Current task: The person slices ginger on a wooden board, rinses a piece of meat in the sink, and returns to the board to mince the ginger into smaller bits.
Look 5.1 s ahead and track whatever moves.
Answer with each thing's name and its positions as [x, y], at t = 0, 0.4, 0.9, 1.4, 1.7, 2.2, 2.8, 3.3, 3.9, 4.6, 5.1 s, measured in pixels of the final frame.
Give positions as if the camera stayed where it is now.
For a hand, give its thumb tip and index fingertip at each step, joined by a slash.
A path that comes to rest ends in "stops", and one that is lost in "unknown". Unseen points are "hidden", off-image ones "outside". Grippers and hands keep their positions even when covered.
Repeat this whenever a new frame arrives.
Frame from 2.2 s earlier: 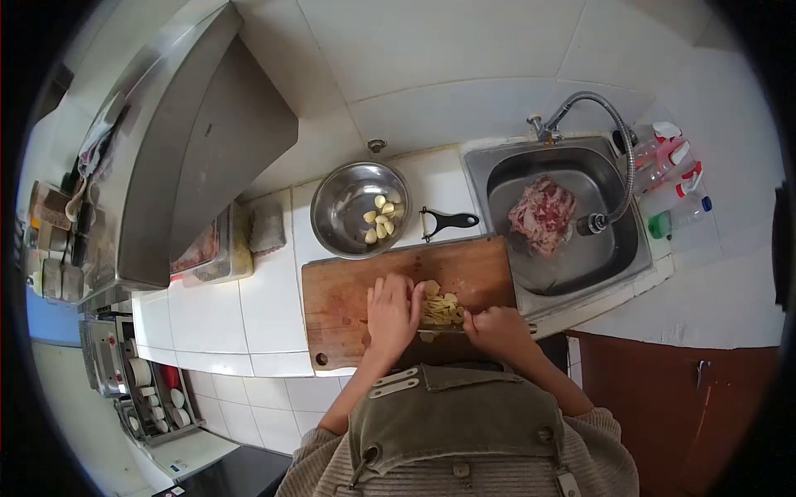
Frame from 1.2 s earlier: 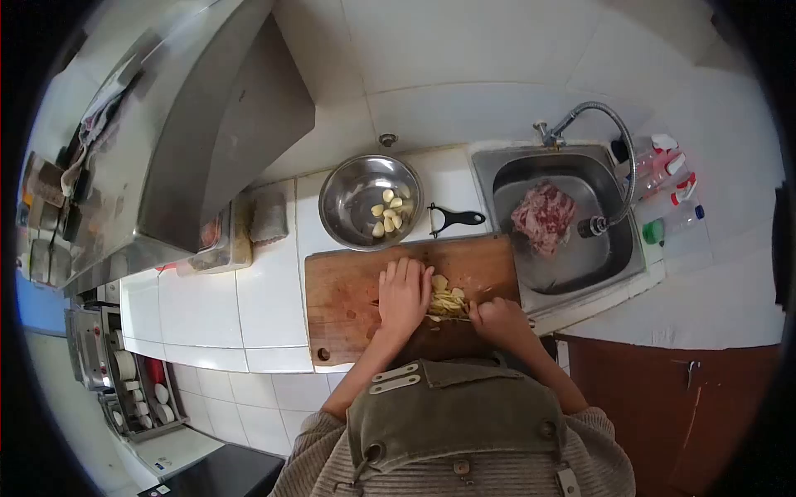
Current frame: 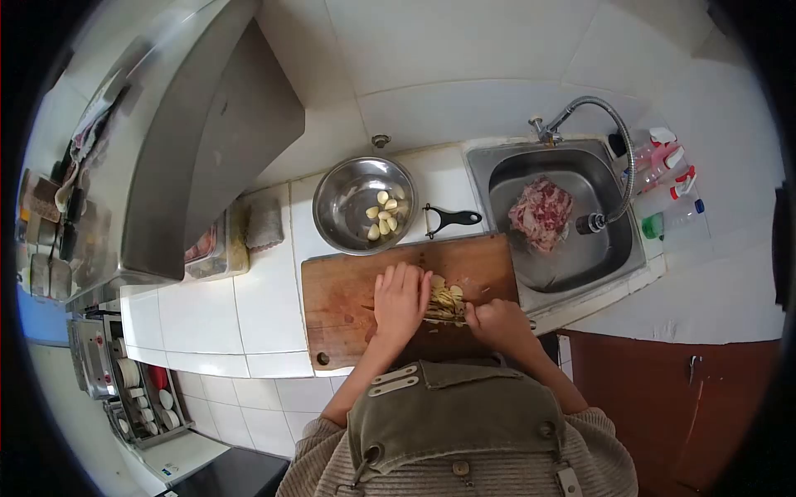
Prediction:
kitchen knife: [437, 321] [439, 320] [441, 314] [435, 321] [434, 330] [437, 327] [445, 305] [446, 292] [447, 292] [439, 294] [440, 301]
left hand: [428, 270]/[419, 274] [431, 273]/[422, 278] [434, 268]/[426, 272] [431, 273]/[422, 278] [429, 280]/[420, 284] [436, 280]/[429, 284] [440, 259]/[428, 263] [438, 252]/[426, 251] [444, 245]/[430, 245] [438, 252]/[426, 255] [433, 256]/[423, 257]
right hand: [466, 304]/[482, 318] [468, 307]/[482, 322] [468, 303]/[483, 317] [465, 308]/[478, 324] [465, 315]/[478, 332] [467, 312]/[481, 327] [473, 296]/[486, 310] [471, 287]/[484, 300] [474, 281]/[488, 298] [467, 285]/[480, 300] [469, 291]/[482, 305]

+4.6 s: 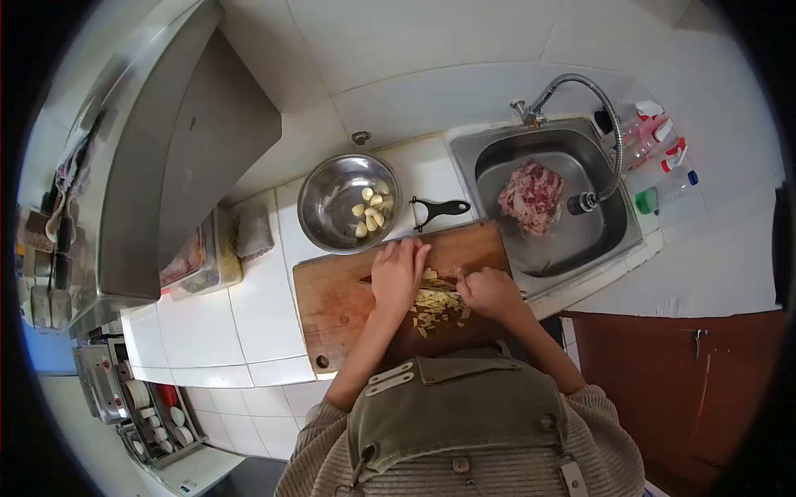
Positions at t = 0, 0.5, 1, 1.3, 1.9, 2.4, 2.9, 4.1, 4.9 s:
kitchen knife: [432, 287] [434, 294] [441, 273] [460, 263] [452, 270] [431, 291] [431, 288] [433, 301] [431, 295]
left hand: [427, 245]/[415, 249] [422, 249]/[412, 251] [354, 254]/[365, 257] [397, 261]/[400, 253] [415, 283]/[423, 274] [411, 254]/[423, 240] [412, 251]/[419, 236] [423, 254]/[422, 246] [417, 246]/[418, 235]
right hand: [460, 276]/[475, 290] [462, 282]/[477, 295] [480, 262]/[491, 279] [501, 269]/[504, 292] [485, 273]/[490, 293] [462, 274]/[481, 289] [459, 274]/[474, 285] [463, 287]/[479, 297] [459, 279]/[476, 291]

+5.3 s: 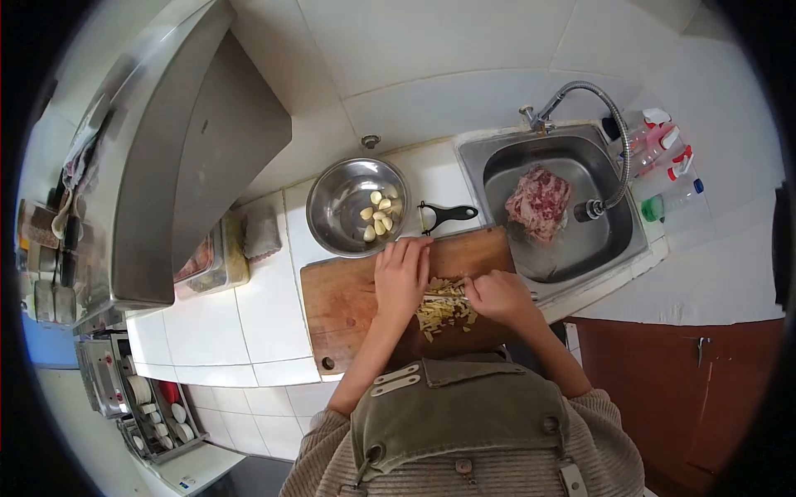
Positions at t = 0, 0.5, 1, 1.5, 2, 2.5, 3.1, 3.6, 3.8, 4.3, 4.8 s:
kitchen knife: [438, 296] [434, 299] [437, 307] [446, 282] [442, 295] [439, 314] [438, 346] [446, 305] [443, 302] [441, 294] [447, 286]
left hand: [425, 250]/[427, 241] [422, 255]/[424, 246] [431, 261]/[429, 251] [445, 242]/[441, 231] [440, 256]/[434, 247] [438, 274]/[436, 267] [432, 306]/[429, 300] [445, 261]/[445, 252] [441, 259]/[441, 251] [440, 251]/[437, 243] [447, 241]/[444, 233]
right hand: [467, 279]/[484, 293] [464, 285]/[480, 297] [467, 294]/[482, 305] [474, 270]/[487, 283] [470, 289]/[483, 301] [468, 303]/[483, 317] [466, 327]/[483, 340] [476, 290]/[491, 301] [472, 287]/[486, 297] [470, 278]/[485, 291] [474, 271]/[488, 286]

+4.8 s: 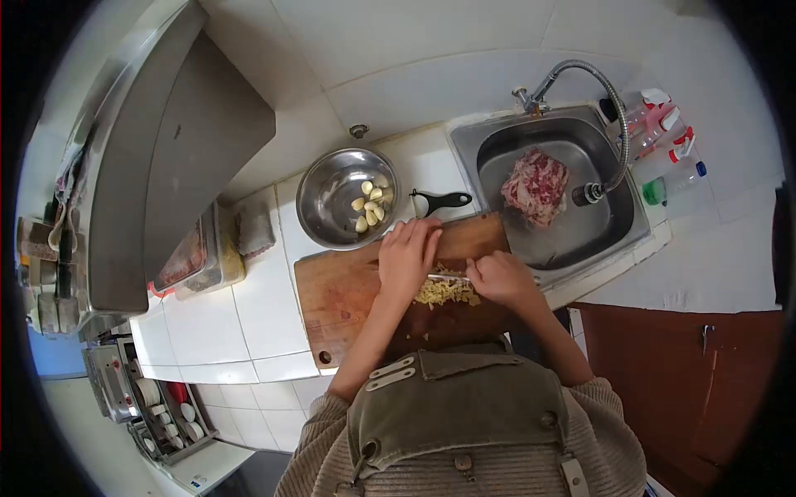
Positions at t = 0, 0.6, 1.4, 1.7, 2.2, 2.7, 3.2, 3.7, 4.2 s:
kitchen knife: [440, 276] [451, 259] [439, 289] [438, 303] [433, 304] [428, 328] [428, 319] [426, 317] [440, 307]
left hand: [438, 230]/[435, 222] [450, 219]/[447, 211] [437, 256]/[435, 246] [436, 260]/[434, 249] [432, 267]/[429, 258] [422, 282]/[417, 274] [422, 273]/[418, 264] [420, 271]/[417, 264] [439, 262]/[434, 256]
right hand: [468, 260]/[484, 275] [480, 251]/[494, 267] [468, 289]/[484, 302] [466, 294]/[481, 307] [461, 301]/[476, 315] [457, 312]/[475, 325] [458, 307]/[474, 317] [456, 304]/[472, 317] [471, 292]/[486, 303]

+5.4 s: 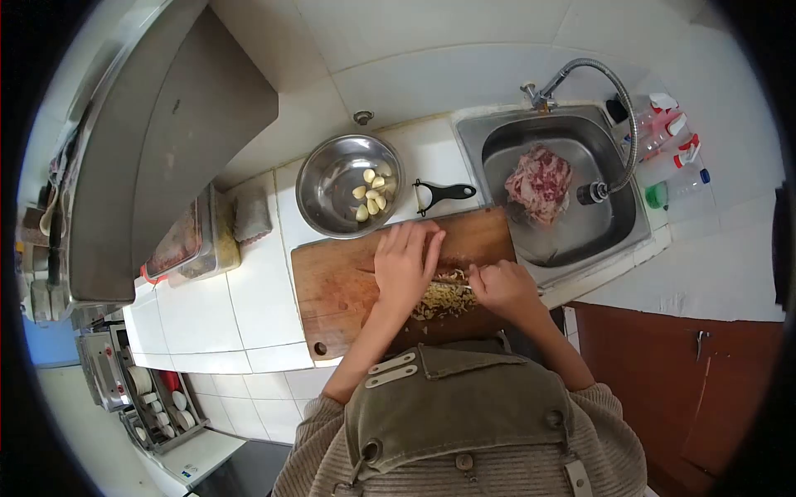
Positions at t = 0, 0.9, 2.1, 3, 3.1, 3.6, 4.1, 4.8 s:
kitchen knife: [439, 283] [445, 294] [462, 314] [453, 285] [451, 285] [440, 299] [439, 318] [432, 327]
left hand: [438, 232]/[431, 230] [450, 249]/[443, 237] [470, 272]/[464, 259] [455, 241]/[448, 227] [453, 239]/[445, 227] [432, 248]/[426, 239] [429, 266]/[424, 258] [415, 282]/[411, 276]
right hand: [470, 268]/[488, 283] [473, 283]/[489, 297] [489, 294]/[505, 310] [479, 275]/[494, 285] [479, 275]/[494, 285] [469, 288]/[483, 298] [468, 302]/[484, 317] [461, 312]/[478, 328]

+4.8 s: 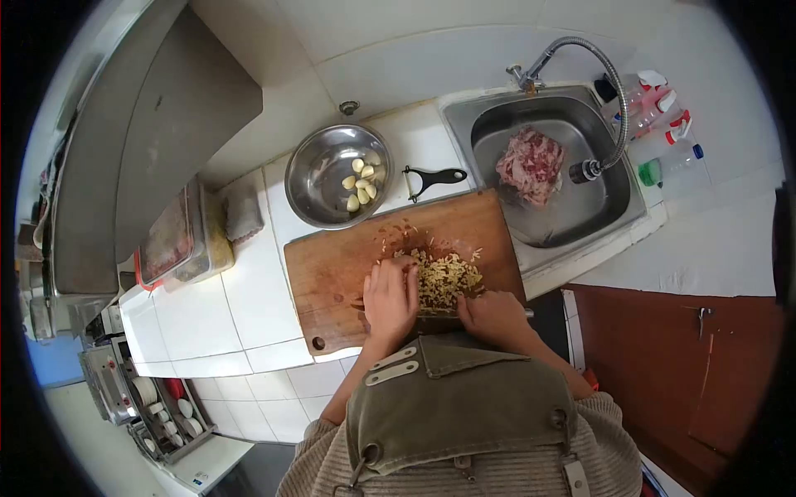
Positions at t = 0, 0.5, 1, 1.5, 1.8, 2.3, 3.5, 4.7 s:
kitchen knife: [430, 314] [459, 292] [460, 278] [451, 272] [446, 267] [443, 280] [439, 289] [434, 292]
left hand: [409, 269]/[405, 263] [455, 248]/[450, 236] [455, 239]/[447, 223] [442, 230]/[434, 218] [435, 225]/[428, 213] [431, 232]/[421, 220] [428, 243]/[419, 227] [429, 246]/[424, 233]
right hand: [459, 297]/[477, 313] [490, 274]/[506, 288] [487, 261]/[504, 272] [480, 254]/[496, 264] [475, 250]/[492, 263] [469, 261]/[487, 269] [466, 274]/[484, 286] [463, 276]/[481, 289]

